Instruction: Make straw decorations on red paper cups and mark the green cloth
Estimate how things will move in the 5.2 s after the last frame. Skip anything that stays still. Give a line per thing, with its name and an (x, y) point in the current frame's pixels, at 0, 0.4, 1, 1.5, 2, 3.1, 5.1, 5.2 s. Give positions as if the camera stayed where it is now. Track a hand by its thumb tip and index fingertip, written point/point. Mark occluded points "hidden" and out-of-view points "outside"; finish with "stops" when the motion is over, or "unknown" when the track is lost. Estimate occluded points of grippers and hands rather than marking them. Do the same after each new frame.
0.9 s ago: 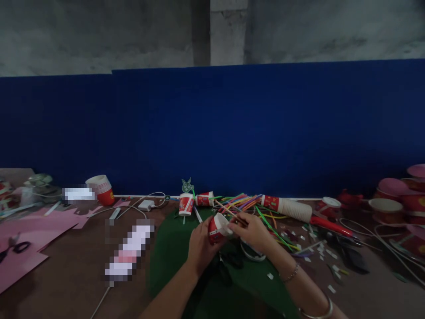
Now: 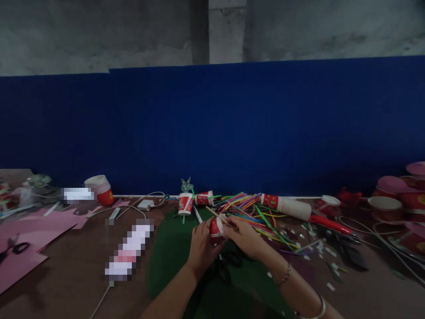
red paper cup: (218, 228) (212, 225) (197, 219) stops
wooden stick: (229, 225) (257, 227) (246, 217) (231, 250) (225, 256) (221, 257) (228, 250) (222, 258)
black-handled scissors: (224, 259) (224, 259) (224, 259) (224, 259) (216, 251) (206, 241) (215, 232) (211, 235)
left hand: (223, 239)/(216, 218) (221, 237)/(212, 217) (199, 219)/(207, 223) (194, 216)/(204, 221) (192, 215)/(200, 220) (190, 215)/(202, 220) (198, 215)/(201, 217) (196, 214)/(200, 217)
right hand: (225, 227)/(225, 231) (245, 208)/(234, 205) (230, 216)/(225, 222) (224, 238)/(222, 244) (225, 252)/(218, 247) (213, 246)/(205, 242) (215, 242)/(211, 246) (217, 247)/(210, 241)

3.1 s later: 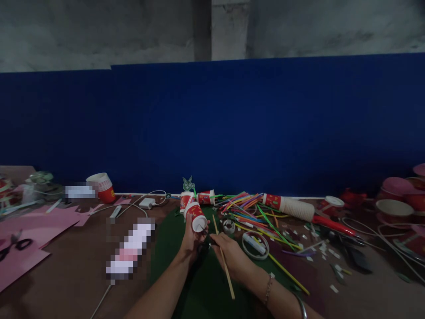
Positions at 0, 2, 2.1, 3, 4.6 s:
wooden stick: (223, 256) (230, 250) (224, 257) (238, 241) (226, 257)
black-handled scissors: (208, 241) (217, 232) (213, 235) (220, 227) (214, 238)
right hand: (215, 246)/(206, 241) (217, 241)/(213, 246) (219, 247)/(211, 240) (217, 237)/(213, 243) (218, 245)/(212, 244)

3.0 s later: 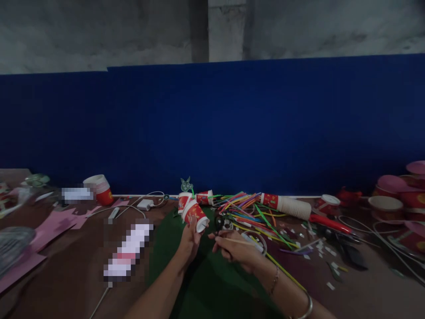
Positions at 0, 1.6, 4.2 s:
wooden stick: (236, 241) (225, 257) (224, 259)
black-handled scissors: (218, 227) (211, 238) (210, 236)
right hand: (215, 237)/(211, 243) (216, 246)/(210, 244) (220, 249)/(210, 239)

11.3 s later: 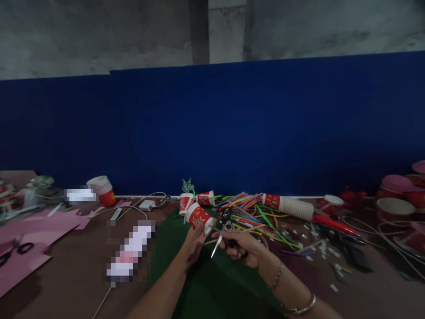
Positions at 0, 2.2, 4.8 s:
red paper cup: (201, 219) (209, 225) hidden
wooden stick: (226, 239) (247, 240) (227, 241)
black-handled scissors: (225, 241) (222, 257) (222, 257)
left hand: (201, 222)/(209, 221) (217, 231)/(208, 217) unknown
right hand: (221, 233)/(216, 241) (234, 227)/(234, 240) (219, 246)/(222, 240)

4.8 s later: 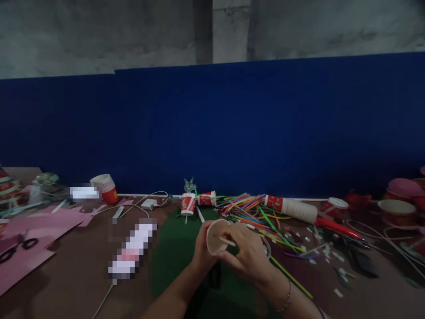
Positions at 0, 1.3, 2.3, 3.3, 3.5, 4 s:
wooden stick: (229, 242) (222, 268) (226, 270) (228, 276) (228, 277) (226, 279)
right hand: (222, 246)/(224, 240) (210, 251)/(210, 253) (211, 246)/(210, 257) (211, 244)/(210, 258) (212, 242)/(209, 256) (210, 249)/(211, 263)

